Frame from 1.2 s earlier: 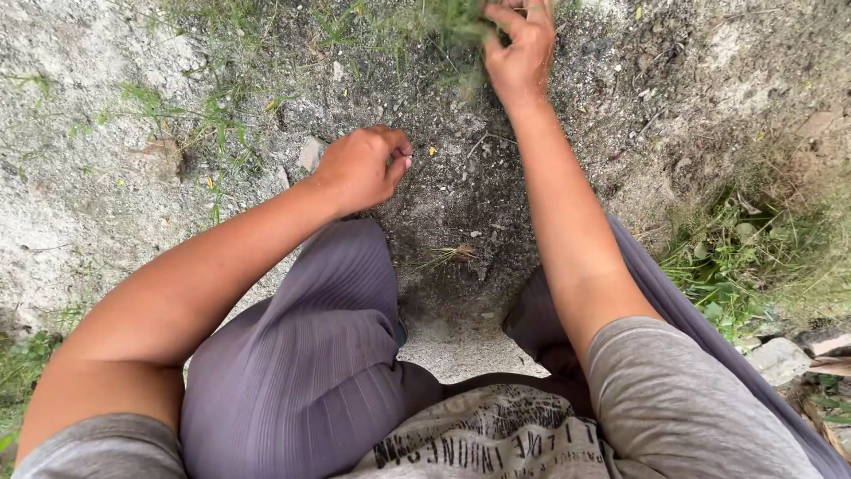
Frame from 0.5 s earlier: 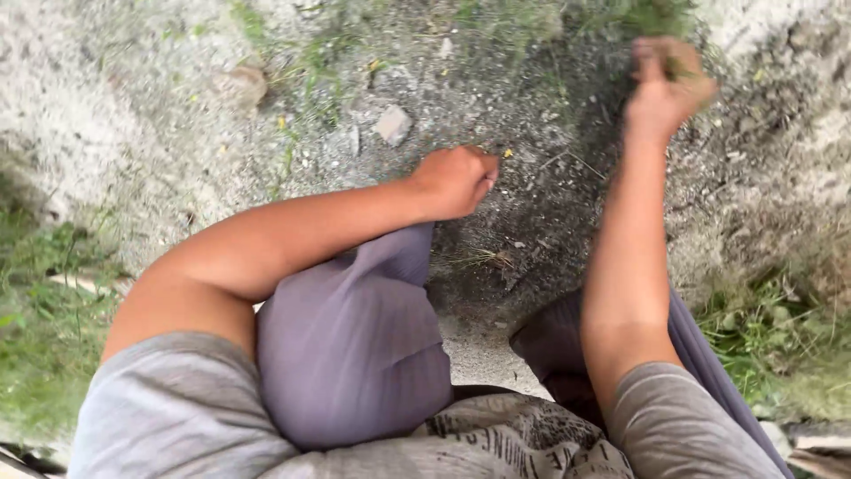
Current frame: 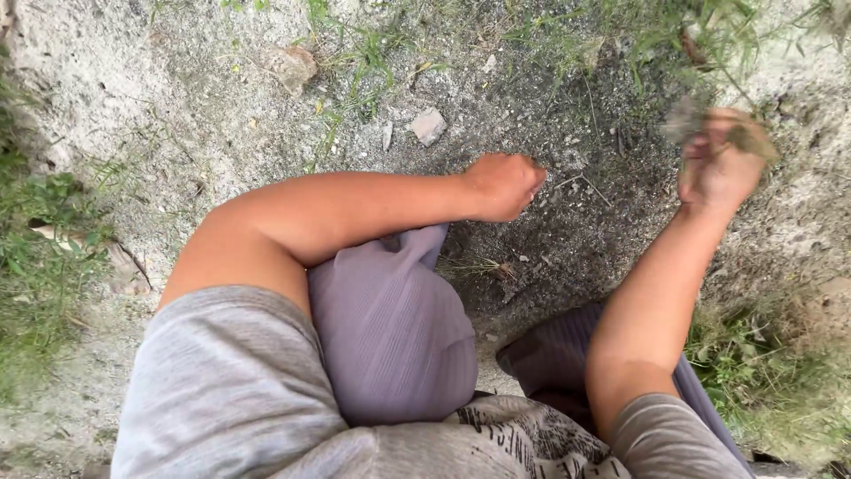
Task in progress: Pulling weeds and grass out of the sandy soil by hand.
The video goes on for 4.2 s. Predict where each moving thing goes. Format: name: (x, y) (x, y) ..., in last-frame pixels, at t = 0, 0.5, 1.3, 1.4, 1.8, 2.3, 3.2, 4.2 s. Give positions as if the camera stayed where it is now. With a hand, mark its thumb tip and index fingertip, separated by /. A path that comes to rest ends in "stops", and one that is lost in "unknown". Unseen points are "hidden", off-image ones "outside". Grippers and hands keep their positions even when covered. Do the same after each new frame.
bunch of green weeds and grass: (725, 100) (754, 146) (687, 85) (693, 85) (705, 103) (765, 144) (718, 123) (598, 66)
left hand: (526, 192)/(526, 191) (519, 184)/(520, 181) (507, 187)/(510, 182) (509, 184)/(512, 180) (506, 184)/(506, 180) (504, 182)/(507, 177) (506, 185)/(505, 180) (506, 177)/(503, 174)
right hand: (720, 116)/(729, 117) (739, 143)/(750, 135) (686, 69)/(690, 78) (704, 69)/(697, 75) (696, 106)/(726, 103) (779, 128)/(782, 130) (750, 108)/(738, 101) (657, 52)/(649, 52)

